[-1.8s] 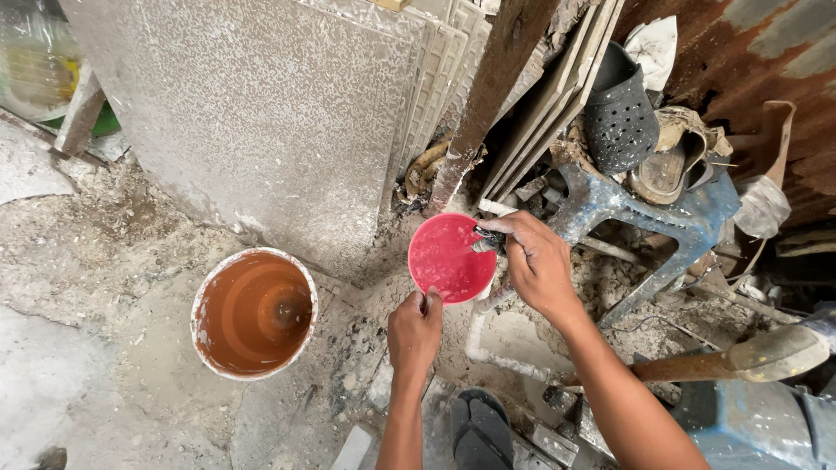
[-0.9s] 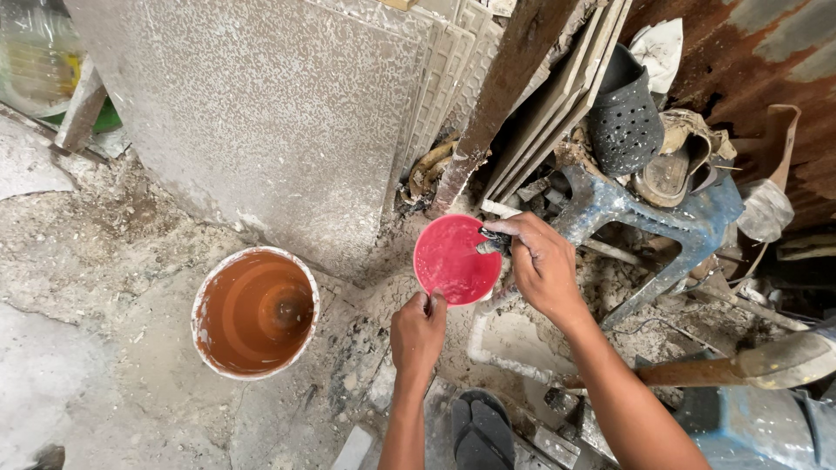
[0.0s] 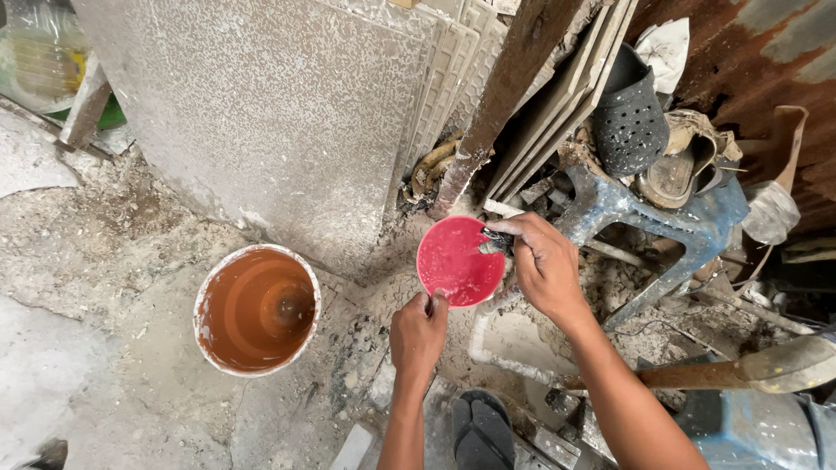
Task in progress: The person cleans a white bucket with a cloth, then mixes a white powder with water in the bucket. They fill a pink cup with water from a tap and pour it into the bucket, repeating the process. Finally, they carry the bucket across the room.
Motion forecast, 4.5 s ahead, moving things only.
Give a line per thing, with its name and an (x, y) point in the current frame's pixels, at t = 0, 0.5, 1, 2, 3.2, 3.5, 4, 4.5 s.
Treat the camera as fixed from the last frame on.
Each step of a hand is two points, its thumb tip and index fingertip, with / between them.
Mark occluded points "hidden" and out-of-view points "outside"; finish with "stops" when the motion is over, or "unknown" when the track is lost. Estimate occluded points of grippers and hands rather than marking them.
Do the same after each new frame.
pink plastic cup with handle: (461, 261) (462, 261) (462, 261) (307, 291) (208, 365) (228, 347) (256, 281) (462, 258)
metal tap handle: (496, 236) (496, 236) (498, 247) (527, 256) (527, 256) (527, 256) (527, 256) (513, 246)
left hand: (439, 296)/(439, 317) (441, 294)/(437, 317) (442, 295)/(441, 314) (301, 337)/(315, 358) (241, 387)/(237, 404) (268, 373)/(258, 379) (301, 319)/(287, 318) (450, 300)/(437, 303)
right hand: (527, 239)/(495, 224) (527, 241)/(494, 224) (534, 244)/(505, 250) (379, 339)/(364, 342) (336, 332)/(318, 317) (354, 333)/(328, 318) (449, 284)/(431, 267) (484, 264)/(473, 245)

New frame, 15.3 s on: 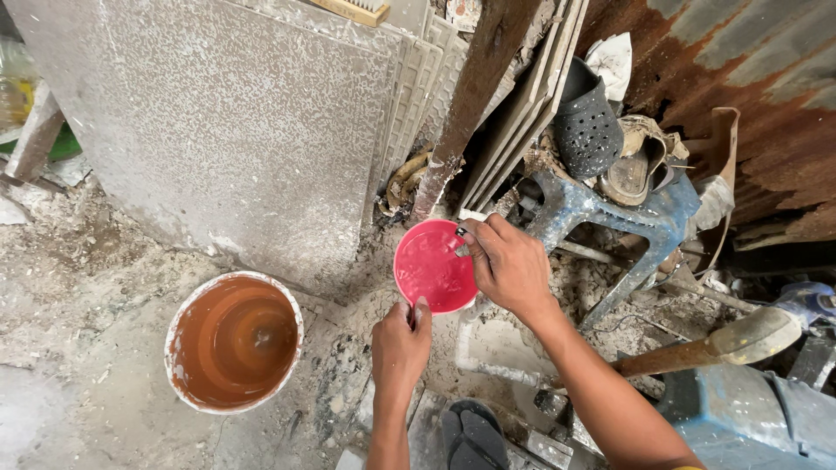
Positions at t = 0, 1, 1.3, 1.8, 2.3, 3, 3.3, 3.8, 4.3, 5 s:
metal tap handle: (462, 231) (462, 232) (466, 231) (469, 233) (470, 234) (470, 236) (470, 237) (471, 238) (473, 239) (472, 246)
right hand: (467, 237)/(469, 227) (469, 234)/(469, 225) (479, 231)/(472, 218) (498, 239)/(469, 221) stops

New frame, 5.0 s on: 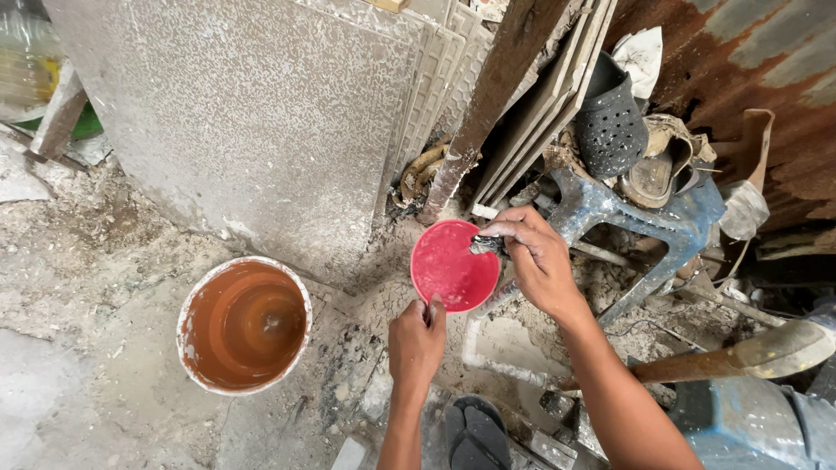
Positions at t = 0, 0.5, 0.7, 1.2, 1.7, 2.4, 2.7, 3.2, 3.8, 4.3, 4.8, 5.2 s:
pink plastic cup with handle: (455, 265) (457, 265) (453, 265) (339, 280) (217, 362) (144, 393) (146, 361) (237, 297) (453, 259) (449, 253) stops
metal tap handle: (489, 242) (493, 246) (497, 244) (502, 253) (502, 253) (502, 253) (502, 253) (502, 253) (492, 230) (491, 233) (484, 229) (482, 231)
left hand: (436, 302)/(437, 323) (439, 300)/(438, 321) (434, 302)/(434, 323) (328, 320)/(327, 348) (239, 397)/(245, 415) (202, 411)/(192, 423) (209, 383)/(198, 391) (279, 331)/(266, 336) (444, 308)/(434, 312) (437, 297)/(429, 309) (436, 293)/(431, 307) (431, 293)/(427, 306)
right hand: (517, 242)/(486, 232) (521, 254)/(505, 265) (528, 259)/(511, 270) (486, 331)/(481, 339) (309, 339)/(302, 333) (301, 347)/(294, 333) (317, 324)/(314, 317) (566, 262)/(553, 227) (473, 228)/(487, 210) (477, 235)/(486, 221) (503, 225)/(486, 210) (507, 233)/(482, 219)

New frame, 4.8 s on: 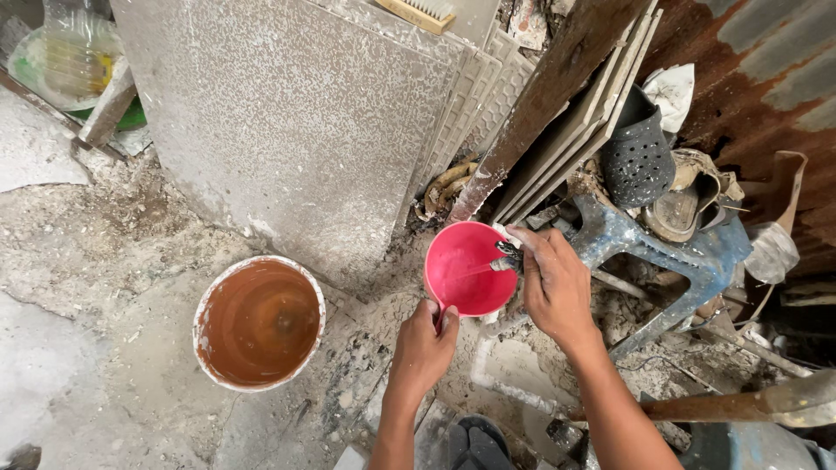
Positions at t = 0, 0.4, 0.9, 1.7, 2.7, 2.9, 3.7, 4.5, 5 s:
pink plastic cup with handle: (470, 269) (466, 270) (466, 272) (464, 274) (453, 275) stops
left hand: (453, 309)/(446, 323) (448, 309)/(442, 322) (443, 309)/(441, 325) (439, 307)/(436, 324) (426, 310)/(427, 329) stops

